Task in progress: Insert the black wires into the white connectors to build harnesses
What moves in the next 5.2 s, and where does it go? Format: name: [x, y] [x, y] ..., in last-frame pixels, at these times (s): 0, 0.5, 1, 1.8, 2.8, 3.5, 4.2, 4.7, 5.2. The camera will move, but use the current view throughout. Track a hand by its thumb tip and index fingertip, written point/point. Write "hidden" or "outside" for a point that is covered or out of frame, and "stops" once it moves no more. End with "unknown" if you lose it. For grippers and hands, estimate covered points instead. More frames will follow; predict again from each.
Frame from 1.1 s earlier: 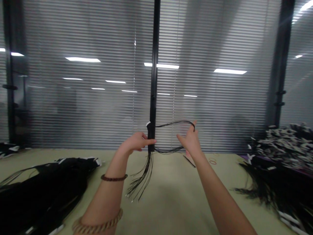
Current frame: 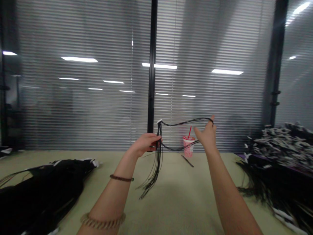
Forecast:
black wire harness with white connectors: [159, 145] [164, 144] [158, 147] [110, 136] [157, 161] [153, 144] [135, 146] [133, 146] [162, 145]
left hand: [163, 137]/[162, 142] [161, 138]/[159, 143] [153, 132]/[152, 132] [120, 124]/[116, 116] [161, 153]/[165, 150] [156, 136]/[156, 137] [146, 130]/[145, 129] [137, 128]/[139, 126] [157, 148]/[153, 139]
right hand: [195, 128]/[212, 116] [199, 128]/[214, 118] [182, 126]/[179, 124] [182, 208]/[144, 185] [178, 129]/[175, 129] [194, 114]/[187, 116] [206, 141]/[198, 126] [200, 128]/[192, 127] [243, 106]/[226, 118]

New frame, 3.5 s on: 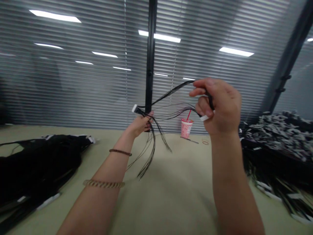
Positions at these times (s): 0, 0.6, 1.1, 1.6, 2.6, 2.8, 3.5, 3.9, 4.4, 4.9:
black wire harness with white connectors: [151, 121] [130, 120] [128, 120] [160, 122] [159, 150] [156, 149] [173, 135] [166, 131] [166, 133] [167, 141]
left hand: [154, 114]/[154, 116] [143, 105]/[142, 105] [132, 103]/[135, 101] [154, 126]/[151, 117] [169, 147]/[162, 144] [169, 140]/[159, 140] [176, 120]/[179, 109] [169, 108]/[167, 101] [172, 121]/[173, 108] [167, 133]/[172, 122]
right hand: [206, 81]/[195, 86] [215, 116]/[206, 100] [211, 100]/[199, 101] [263, 79]/[237, 95] [194, 82]/[180, 107] [209, 76]/[191, 107] [181, 93]/[173, 112] [166, 107]/[169, 115] [170, 113]/[172, 115] [173, 133]/[177, 127]

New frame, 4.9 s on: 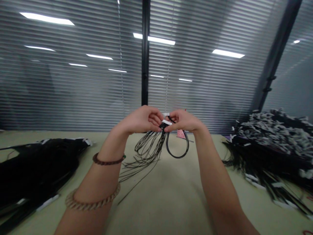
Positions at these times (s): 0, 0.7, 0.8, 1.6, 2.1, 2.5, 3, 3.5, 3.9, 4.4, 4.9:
black wire harness with white connectors: [160, 140] [164, 127] [168, 122] [172, 125] [170, 129] [175, 131] [180, 135] [167, 140] [157, 130] [156, 136] [153, 143]
left hand: [161, 132]/[165, 122] [165, 120]/[170, 110] [162, 117]/[168, 107] [167, 125]/[173, 120] [174, 120]/[180, 118] [175, 117]/[179, 117] [165, 143]/[177, 124] [173, 129]/[165, 133] [158, 109]/[154, 115] [161, 115]/[158, 120] [161, 122]/[161, 126]
right hand: [166, 132]/[170, 127] [171, 111]/[173, 111] [176, 107]/[178, 108] [178, 106]/[181, 108] [176, 110]/[177, 111] [180, 116]/[182, 117] [183, 121]/[187, 121] [171, 129]/[173, 126] [169, 112]/[167, 115] [162, 130]/[161, 126] [167, 139]/[163, 133]

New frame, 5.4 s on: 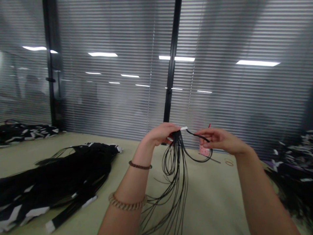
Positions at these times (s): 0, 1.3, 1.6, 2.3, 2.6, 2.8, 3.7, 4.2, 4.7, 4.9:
black wire harness with white connectors: [179, 153] [183, 151] [185, 154] [191, 151] [195, 145] [197, 146] [195, 136] [196, 141] [193, 139] [193, 139]
left hand: [182, 128]/[181, 133] [187, 127]/[189, 132] [187, 128]/[193, 136] [186, 122]/[195, 130] [190, 119]/[196, 127] [190, 117]/[196, 126] [183, 110]/[189, 118] [189, 118]/[193, 125] stops
right hand: [205, 147]/[195, 135] [209, 135]/[202, 131] [206, 134]/[201, 130] [201, 141]/[196, 139] [196, 137]/[197, 131] [203, 133]/[208, 136] [203, 156]/[194, 149] [192, 130]/[194, 137] [192, 133]/[193, 136] [192, 129]/[190, 135]

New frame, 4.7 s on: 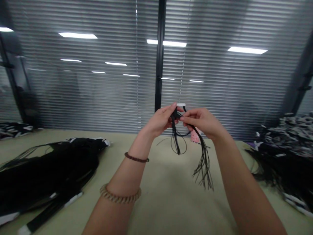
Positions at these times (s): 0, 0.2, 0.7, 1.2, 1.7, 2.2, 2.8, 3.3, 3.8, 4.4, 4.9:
black wire harness with white connectors: [182, 127] [182, 127] [180, 130] [191, 128] [171, 191] [162, 207] [164, 210] [167, 211] [166, 213] [167, 217] [167, 214]
left hand: [176, 105]/[183, 112] [175, 103]/[181, 112] [170, 100]/[179, 112] [179, 99]/[186, 102] [167, 165]/[172, 170] [157, 179]/[165, 183] [158, 177]/[165, 181] [158, 179]/[168, 186] [160, 179]/[165, 189] [162, 187]/[166, 199] [161, 184]/[165, 195]
right hand: [180, 120]/[181, 124] [180, 116]/[178, 123] [177, 116]/[175, 121] [183, 110]/[185, 115] [171, 176]/[168, 172] [164, 189]/[163, 197] [166, 199]/[165, 212] [168, 198]/[166, 198] [168, 200]/[168, 203] [169, 198]/[168, 203] [167, 195]/[167, 199]

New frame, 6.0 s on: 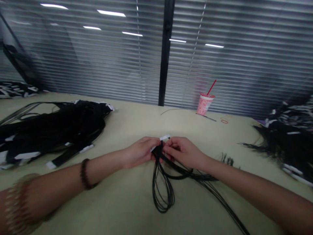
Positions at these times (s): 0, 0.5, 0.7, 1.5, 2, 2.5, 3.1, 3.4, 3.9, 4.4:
black wire harness with white connectors: [166, 166] [168, 166] [169, 165] [168, 163] [164, 168] [171, 168] [171, 171] [171, 173] [174, 171] [175, 167]
left hand: [162, 143]/[165, 149] [162, 141]/[169, 147] [162, 141]/[168, 148] [160, 139]/[167, 145] [161, 139]/[168, 143] [161, 142]/[168, 147] [163, 145]/[169, 149] [163, 147]/[166, 151] [164, 145]/[170, 151] [162, 142]/[168, 147]
right hand: [165, 149]/[165, 155] [168, 149]/[166, 152] [169, 152]/[169, 152] [168, 144]/[167, 147] [164, 166]/[162, 160] [167, 152]/[164, 154] [167, 152]/[166, 158] [167, 153]/[167, 158] [171, 148]/[168, 149] [243, 90]/[226, 89]

